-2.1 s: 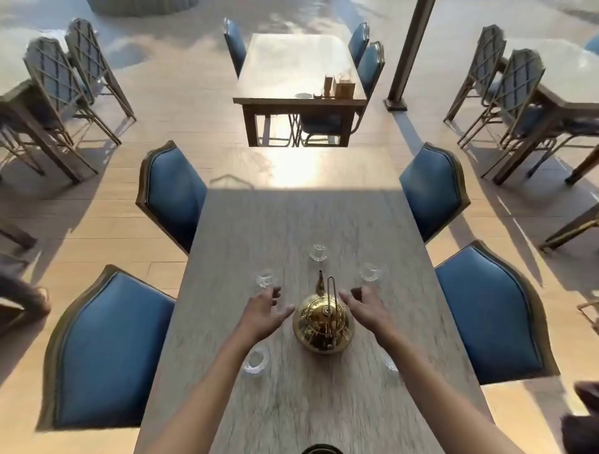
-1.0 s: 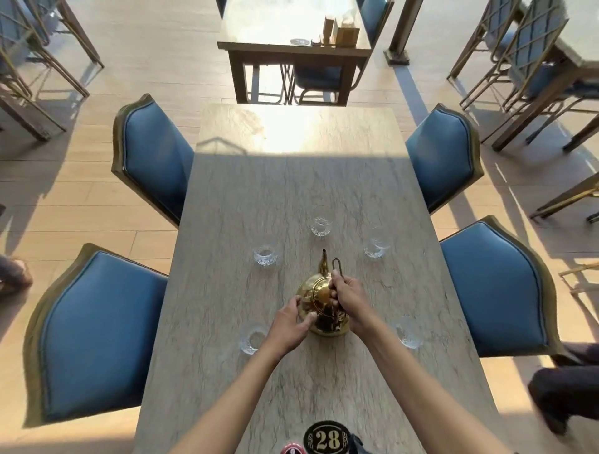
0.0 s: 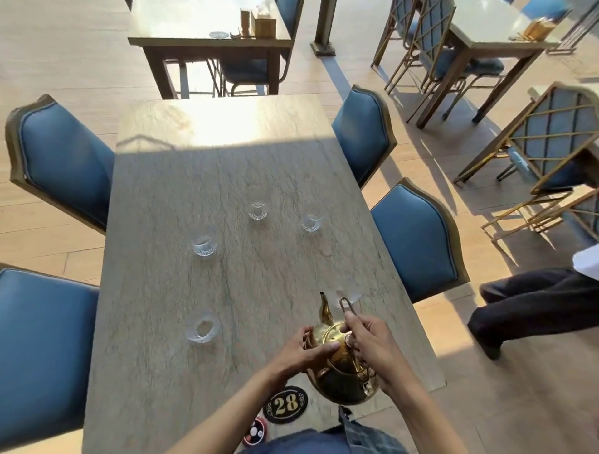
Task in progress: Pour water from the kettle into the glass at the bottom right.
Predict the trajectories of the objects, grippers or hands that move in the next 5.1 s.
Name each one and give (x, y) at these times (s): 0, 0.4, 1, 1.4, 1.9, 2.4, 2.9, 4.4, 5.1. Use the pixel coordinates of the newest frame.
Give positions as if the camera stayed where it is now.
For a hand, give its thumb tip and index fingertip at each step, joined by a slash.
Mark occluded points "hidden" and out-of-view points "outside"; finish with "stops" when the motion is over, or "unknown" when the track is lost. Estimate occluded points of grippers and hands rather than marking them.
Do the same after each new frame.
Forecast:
golden kettle: (340, 365) (379, 362) (401, 358) (403, 355) (403, 357) (404, 360) (402, 361) (398, 361) (379, 348)
left hand: (340, 346)/(323, 329) (373, 341)/(357, 332) (388, 333)/(376, 338) (389, 331)/(380, 336) (390, 332)/(381, 336) (390, 335)/(382, 341) (387, 337)/(379, 344) (388, 336)/(377, 342) (373, 331)/(358, 318)
right hand: (347, 310)/(340, 331) (379, 305)/(369, 321) (389, 294)/(381, 309) (390, 293)/(382, 308) (390, 296)/(381, 310) (392, 297)/(382, 311) (391, 297)/(383, 312) stops

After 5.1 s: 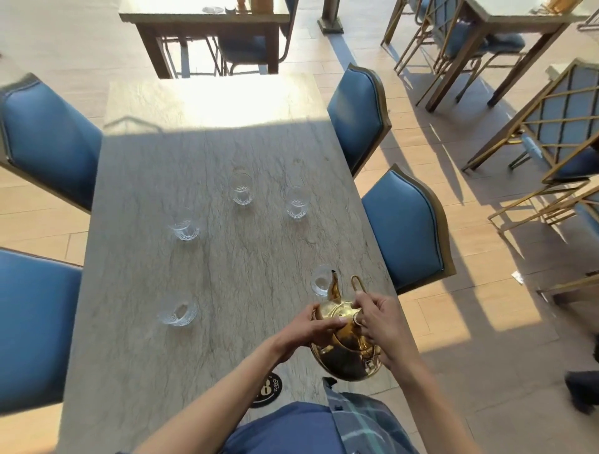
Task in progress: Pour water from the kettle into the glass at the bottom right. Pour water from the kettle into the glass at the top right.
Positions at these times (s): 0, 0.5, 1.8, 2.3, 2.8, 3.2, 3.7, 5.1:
golden kettle: (346, 341) (330, 271) (328, 234) stops
left hand: (344, 323)/(333, 309) (324, 252)/(311, 253) (319, 214)/(315, 234) (320, 215)/(319, 232) (318, 216)/(319, 232) (320, 213)/(320, 233) (319, 216)/(320, 233) (322, 212)/(323, 232)
right hand: (356, 291)/(348, 309) (337, 215)/(327, 229) (317, 179)/(313, 187) stops

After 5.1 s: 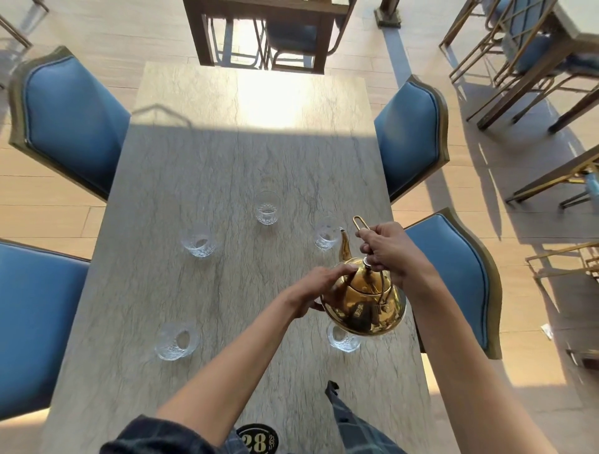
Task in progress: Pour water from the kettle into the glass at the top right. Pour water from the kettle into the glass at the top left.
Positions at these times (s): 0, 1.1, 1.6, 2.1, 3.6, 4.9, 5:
golden kettle: (362, 297) (354, 285) (314, 271) (285, 259) (290, 256) stops
left hand: (357, 266)/(352, 281) (352, 263)/(341, 272) (311, 244)/(303, 254) (278, 228)/(278, 245) (280, 227)/(283, 246) stops
right hand: (358, 230)/(352, 238) (361, 229)/(355, 234) (311, 208)/(306, 213) (275, 195)/(273, 203) (274, 190)/(270, 200) stops

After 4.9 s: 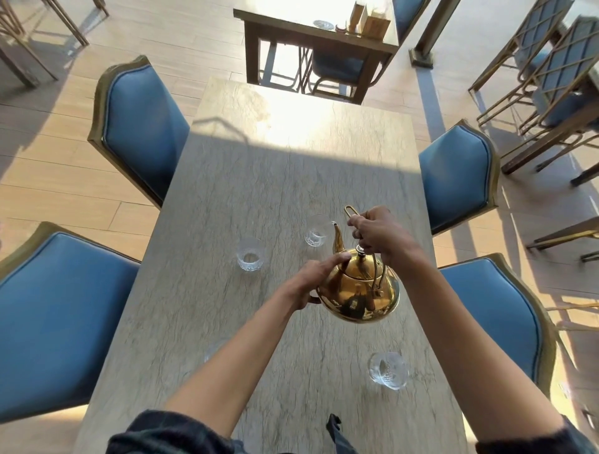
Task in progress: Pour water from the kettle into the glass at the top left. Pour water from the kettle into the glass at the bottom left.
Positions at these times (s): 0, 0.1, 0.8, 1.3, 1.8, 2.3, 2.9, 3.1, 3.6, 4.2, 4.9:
golden kettle: (358, 286) (358, 286) (359, 286) (359, 285) (359, 285) (354, 281) (320, 293) (296, 309) (281, 322) (285, 322) (288, 323)
left hand: (349, 254)/(341, 273) (351, 255)/(343, 273) (350, 255)/(344, 275) (348, 255)/(343, 274) (348, 254)/(344, 273) (348, 251)/(341, 269) (311, 267)/(303, 267) (288, 282)/(282, 284) (268, 288)/(273, 300) stops
right hand: (353, 219)/(346, 227) (352, 220)/(346, 227) (353, 220)/(347, 227) (354, 219)/(347, 226) (353, 218)/(347, 227) (352, 217)/(345, 227) (315, 231)/(311, 236) (285, 245)/(282, 250) (257, 254)/(257, 266) stops

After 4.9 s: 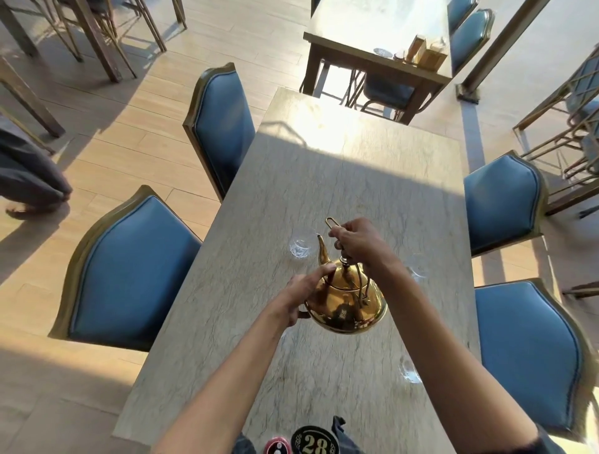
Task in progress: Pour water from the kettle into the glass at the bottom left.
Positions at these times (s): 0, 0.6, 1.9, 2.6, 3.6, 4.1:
golden kettle: (345, 297) (346, 296) (347, 295) (349, 294) (344, 294) (332, 288)
left hand: (333, 264)/(330, 280) (333, 264)/(330, 280) (334, 264)/(335, 281) (337, 263)/(336, 282) (333, 264)/(332, 280) (327, 261)/(321, 268)

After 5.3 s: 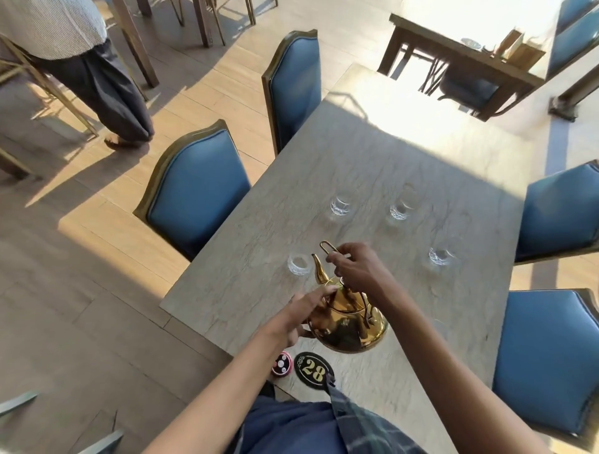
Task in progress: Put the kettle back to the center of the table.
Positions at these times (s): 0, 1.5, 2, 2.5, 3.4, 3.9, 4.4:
golden kettle: (346, 316) (351, 328) (351, 331) (353, 328) (354, 323) (351, 324) (347, 325)
left hand: (338, 287)/(334, 303) (340, 297)/(340, 316) (340, 299)/(339, 317) (341, 296)/(341, 312) (342, 290)/(342, 306) (340, 291)/(338, 308) (335, 293)/(333, 310)
right hand: (330, 250)/(328, 259) (331, 259)/(330, 270) (330, 260)/(331, 271) (332, 259)/(333, 272) (334, 253)/(333, 263) (330, 254)/(330, 266) (325, 255)/(326, 268)

